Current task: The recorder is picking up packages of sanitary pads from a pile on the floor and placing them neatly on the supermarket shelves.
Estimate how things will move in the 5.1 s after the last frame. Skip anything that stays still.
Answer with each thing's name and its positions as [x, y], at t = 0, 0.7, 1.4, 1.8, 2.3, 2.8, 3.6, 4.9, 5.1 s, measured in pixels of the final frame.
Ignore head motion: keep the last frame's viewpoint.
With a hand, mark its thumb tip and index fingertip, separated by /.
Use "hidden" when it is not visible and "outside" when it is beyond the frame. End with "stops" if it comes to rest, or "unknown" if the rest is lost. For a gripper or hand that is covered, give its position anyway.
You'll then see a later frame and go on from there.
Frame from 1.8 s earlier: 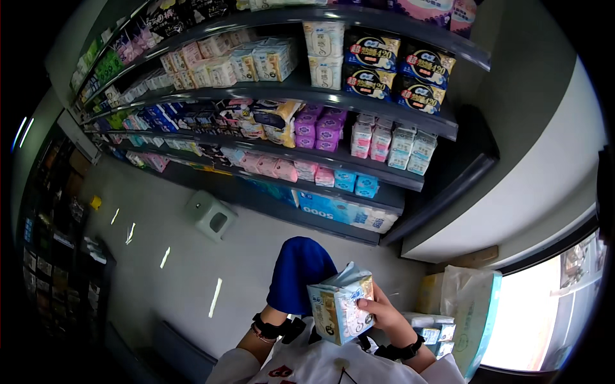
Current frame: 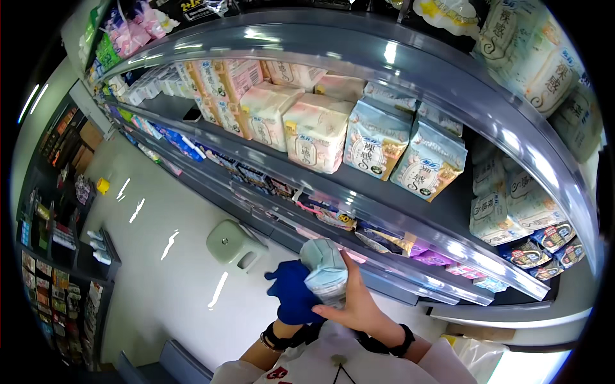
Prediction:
light blue sanitary pad pack: [325, 272] [291, 238] [290, 229] [273, 217] [278, 181] [288, 171] [247, 187] [503, 190] [476, 132]
blue cleaning cloth: [292, 292] [253, 230] [240, 219] [234, 208] [233, 221] [219, 218] [210, 235] [226, 239] [228, 240]
left hand: [326, 286]/[306, 268] [269, 244]/[286, 235] [255, 216]/[267, 199] [238, 208]/[256, 188] [272, 235]/[245, 202] [246, 211]/[236, 208] [201, 225]/[219, 222] [216, 220]/[229, 230] [217, 220]/[231, 230]
right hand: [320, 300]/[341, 253] [306, 239]/[309, 219] [293, 239]/[324, 208] [270, 236]/[303, 205] [284, 190]/[302, 145] [302, 156]/[312, 129] [253, 173]/[268, 137] [519, 173]/[521, 153] [495, 124]/[505, 105]

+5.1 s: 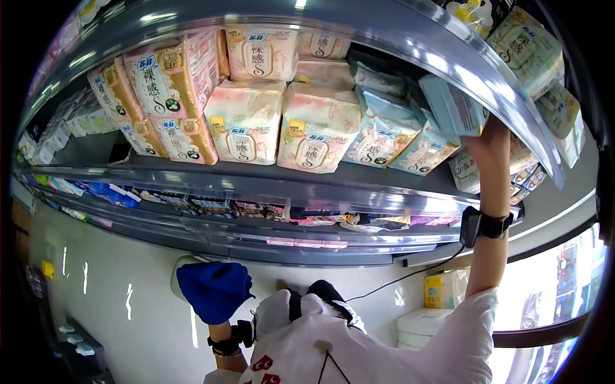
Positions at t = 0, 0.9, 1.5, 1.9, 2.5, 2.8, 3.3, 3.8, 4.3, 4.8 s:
blue cleaning cloth: [214, 289] [207, 294] [208, 283] [227, 278] [367, 305] [456, 324] [480, 312] [490, 295] [473, 311] [480, 320]
left hand: [190, 272]/[213, 278] [182, 275]/[208, 277] [183, 263]/[209, 272] [219, 253]/[231, 269] [378, 279]/[386, 291] [471, 311]/[460, 318] [480, 323]/[482, 314] [494, 291]/[491, 291] [479, 303]/[472, 300] [485, 315]/[479, 312]
right hand: [474, 99]/[475, 80] [460, 66]/[465, 53] [465, 68]/[469, 54] [411, 108]/[413, 79] [425, 369]/[429, 357] outside/[436, 381] [447, 364]/[449, 360] [464, 350]/[469, 346] [454, 339]/[468, 327] [478, 331]/[482, 328]

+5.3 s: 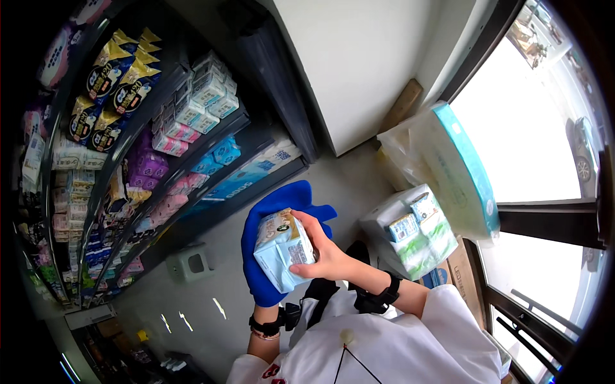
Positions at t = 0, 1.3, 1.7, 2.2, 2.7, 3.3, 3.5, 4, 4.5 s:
light blue sanitary pad pack: [284, 250] [138, 286] [121, 250] [121, 225] [124, 237] [115, 233] [118, 232] [121, 245] [113, 233]
blue cleaning cloth: [279, 216] [145, 309] [132, 273] [127, 250] [116, 257] [114, 256] [109, 257] [112, 254] [118, 258]
left hand: [263, 244]/[269, 225] [138, 292]/[130, 289] [132, 255]/[125, 258] [138, 236]/[113, 228] [112, 246]/[115, 229] [108, 243]/[109, 233] [107, 238]/[104, 228] [120, 248]/[110, 232] [109, 242]/[109, 229]
right hand: [292, 267]/[294, 209] [158, 295]/[140, 268] [119, 269]/[118, 214] [117, 231]/[120, 198] [122, 216]/[134, 215] [117, 229]/[123, 212] [131, 236]/[115, 220] [127, 240]/[125, 226] [122, 237]/[116, 212]

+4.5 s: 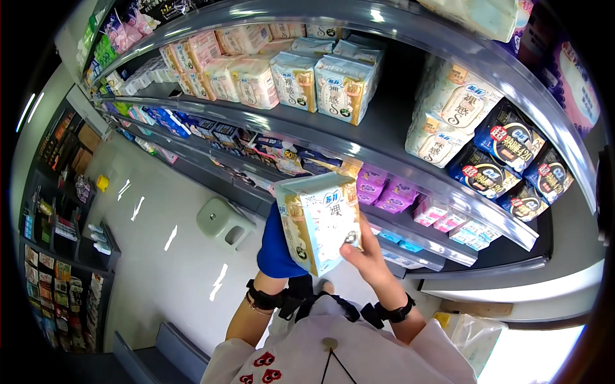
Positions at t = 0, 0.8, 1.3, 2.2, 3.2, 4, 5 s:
light blue sanitary pad pack: [320, 221] [337, 237] [350, 202] [336, 221] [405, 48] [416, 49] [388, 42]
blue cleaning cloth: [277, 246] [291, 248] [306, 258] [271, 243] [203, 201] [213, 202] [221, 206]
left hand: [293, 216]/[299, 191] [332, 246]/[302, 198] [331, 243]/[323, 217] [300, 252]/[281, 217] [218, 199]/[202, 181] [232, 204]/[225, 194] [241, 208]/[237, 198]
right hand: [336, 248]/[349, 202] [356, 252]/[346, 212] [323, 229]/[359, 192] [370, 219]/[349, 200] [416, 42]/[420, 40] [425, 51]/[428, 52] [410, 47]/[416, 40]

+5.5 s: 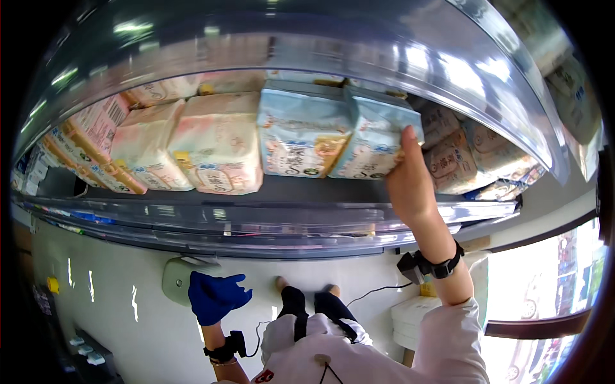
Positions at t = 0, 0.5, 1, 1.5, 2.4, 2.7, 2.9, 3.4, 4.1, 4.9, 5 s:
light blue sanitary pad pack: hidden [453, 321] [453, 321] [453, 321] [467, 307] [482, 305] [479, 318] [467, 334] [395, 323] [381, 307] [377, 314]
blue cleaning cloth: [216, 296] [307, 307] [408, 304] [471, 292] [476, 279] [483, 296] [480, 314] [474, 322] [375, 305] [349, 311] [341, 310]
left hand: [217, 282]/[222, 273] [327, 306]/[319, 300] [415, 289]/[416, 282] [476, 287]/[473, 289] [480, 270]/[476, 271] [487, 293]/[484, 290] [480, 320]/[489, 302] [477, 332]/[487, 308] [398, 307]/[399, 288] [366, 303]/[368, 278] [370, 307]/[366, 286]
right hand: [409, 127]/[381, 122] [448, 306]/[445, 323] [455, 364]/[448, 366] [451, 333]/[451, 336] [470, 310]/[464, 310] [485, 314]/[478, 306] [484, 323]/[474, 313] [462, 335]/[462, 316] [398, 340]/[409, 321] [379, 315]/[385, 288] [378, 320]/[383, 293]

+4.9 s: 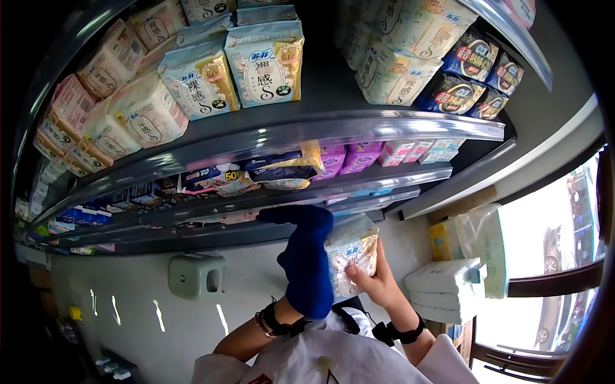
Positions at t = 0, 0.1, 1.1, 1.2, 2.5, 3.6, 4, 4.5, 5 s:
light blue sanitary pad pack: [352, 257] [348, 266] [380, 233] [376, 243] [346, 257] [291, 246] [285, 258] [252, 41] [231, 5]
blue cleaning cloth: [306, 259] [298, 260] [304, 263] [305, 263] [285, 269] [283, 293] [245, 279] [226, 300] [202, 320]
left hand: [323, 248]/[325, 220] [333, 255]/[325, 230] [329, 251]/[318, 213] [329, 257]/[315, 213] [301, 247]/[317, 219] [287, 258]/[299, 234] [284, 266]/[269, 234] [244, 286]/[240, 284] [211, 301]/[203, 309]
right hand: [348, 266]/[357, 236] [346, 271]/[354, 241] [396, 234]/[373, 214] [390, 238]/[367, 220] [381, 260]/[359, 231] [302, 311]/[343, 261] [302, 285]/[312, 225] [282, 0]/[263, 19] outside

